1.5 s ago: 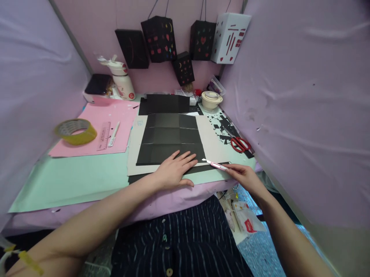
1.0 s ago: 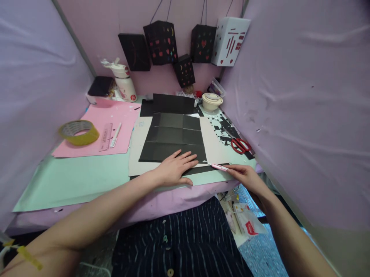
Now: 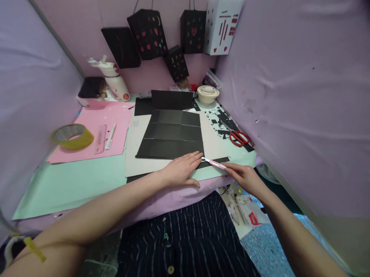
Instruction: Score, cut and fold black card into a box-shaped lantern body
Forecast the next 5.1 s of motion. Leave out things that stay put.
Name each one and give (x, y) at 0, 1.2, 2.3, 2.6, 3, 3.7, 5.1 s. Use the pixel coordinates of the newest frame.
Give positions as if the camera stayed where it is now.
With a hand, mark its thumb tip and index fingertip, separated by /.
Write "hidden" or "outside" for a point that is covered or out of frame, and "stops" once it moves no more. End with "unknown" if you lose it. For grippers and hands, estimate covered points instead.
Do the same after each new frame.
left hand: (200, 189)/(203, 160) (205, 187)/(205, 158) (193, 177)/(202, 155) (195, 176)/(202, 155) unknown

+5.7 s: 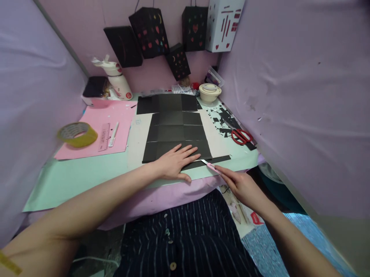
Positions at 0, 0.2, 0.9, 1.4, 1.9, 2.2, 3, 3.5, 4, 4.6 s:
creased black card sheet: hidden hidden (173, 128) (172, 127) (172, 127) (172, 128) (168, 129) (165, 129) (157, 128) (149, 130)
pink craft knife: (213, 168) (209, 168) (211, 166) (208, 166) (206, 167) (205, 166) (204, 167) (203, 166) (223, 169) (210, 172)
right hand: (221, 175)/(212, 165) (218, 175)/(209, 164) (219, 173)/(211, 163) (216, 173)/(207, 163) (212, 173)/(204, 163) (212, 173)/(204, 163) (210, 174)/(203, 163) (211, 174)/(204, 164) (226, 176)/(225, 173) (218, 178)/(215, 166)

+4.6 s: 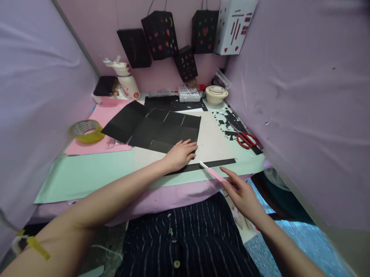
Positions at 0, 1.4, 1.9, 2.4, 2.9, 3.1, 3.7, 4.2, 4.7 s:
creased black card sheet: (156, 129) (158, 130) (158, 131) (157, 131) (160, 131) (161, 130) (165, 128) (172, 129) (172, 128)
pink craft knife: (215, 175) (204, 175) (206, 174) (206, 170) stops
left hand: (195, 154)/(199, 147) (196, 160)/(203, 152) (195, 158)/(202, 153) (199, 162)/(202, 153) (198, 164)/(202, 147) (198, 164)/(203, 148) (196, 166)/(202, 150) (192, 170)/(204, 153) (191, 170)/(204, 154)
right hand: (224, 181)/(220, 168) (210, 189)/(203, 173) (213, 188)/(205, 172) (214, 183)/(207, 170) (217, 180)/(207, 167) (218, 179)/(206, 166) (220, 177)/(207, 164) (219, 178)/(205, 166) (218, 176)/(204, 166)

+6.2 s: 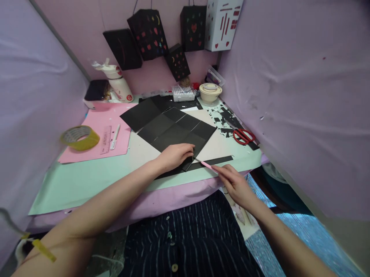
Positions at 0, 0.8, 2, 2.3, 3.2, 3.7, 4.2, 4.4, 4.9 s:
pink craft knife: (208, 165) (207, 169) (206, 168) (206, 172) (206, 144) (199, 147) (231, 135) (226, 152) (228, 152)
left hand: (192, 154)/(193, 156) (196, 152)/(195, 153) (197, 152)/(195, 153) (197, 151)/(195, 152) (194, 146)/(195, 147) (190, 145)/(193, 143) (192, 150)/(196, 152) (194, 153)/(199, 155) (189, 159)/(186, 162)
right hand: (221, 175)/(211, 166) (217, 176)/(209, 168) (216, 176)/(206, 167) (219, 178)/(210, 170) (206, 149)/(209, 155) (200, 156)/(204, 159) (228, 141)/(229, 142) (224, 158)/(226, 163) (227, 158)/(226, 161)

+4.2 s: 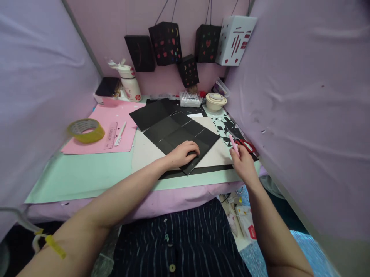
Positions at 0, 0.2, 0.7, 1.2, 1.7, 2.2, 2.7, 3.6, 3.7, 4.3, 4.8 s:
pink craft knife: (234, 145) (229, 160) (230, 161) (230, 168) (212, 154) (199, 142) (180, 138) (212, 174) (213, 178) (205, 174) (204, 172)
left hand: (195, 154)/(199, 157) (197, 158)/(201, 161) (192, 163)/(189, 165) (182, 171)/(181, 164) (184, 162)/(186, 164) (183, 162)/(185, 164) (185, 159)/(179, 157) (190, 161)/(193, 161) (191, 161)/(194, 161) (192, 161)/(192, 162) (191, 161)/(195, 160)
right hand: (231, 150)/(232, 151) (226, 166)/(227, 171) (229, 166)/(227, 169) (231, 174)/(228, 174) (212, 160)/(211, 159) (199, 153)/(202, 156) (179, 148)/(181, 153) (217, 181)/(213, 174) (215, 185)/(212, 172) (210, 184)/(204, 171) (210, 182)/(204, 169)

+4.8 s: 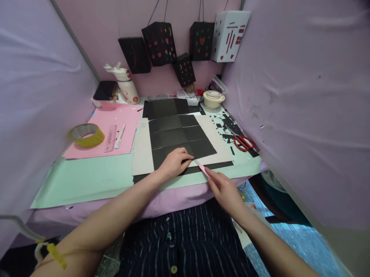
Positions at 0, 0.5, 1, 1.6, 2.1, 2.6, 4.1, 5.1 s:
creased black card sheet: (175, 131) (175, 131) (174, 131) (173, 131) (173, 132) (173, 131) (172, 132) (162, 127)
pink craft knife: (204, 170) (204, 168) (225, 161) (200, 146) (245, 120) (235, 123) (224, 126) (224, 126)
red-handled scissors: (240, 141) (240, 141) (240, 141) (240, 141) (240, 141) (240, 141) (236, 149) (207, 163)
left hand: (191, 160)/(195, 159) (191, 160)/(194, 162) (190, 161)/(194, 162) (190, 157)/(189, 153) (190, 159)/(189, 154) (189, 159)/(190, 156) (190, 156)/(189, 160) (134, 148)/(137, 143)
right hand: (210, 179)/(204, 167) (211, 176)/(204, 166) (230, 172)/(225, 160) (193, 159)/(195, 156) (236, 126)/(238, 127) (233, 126)/(233, 126) (229, 150)/(233, 145) (200, 167)/(204, 165)

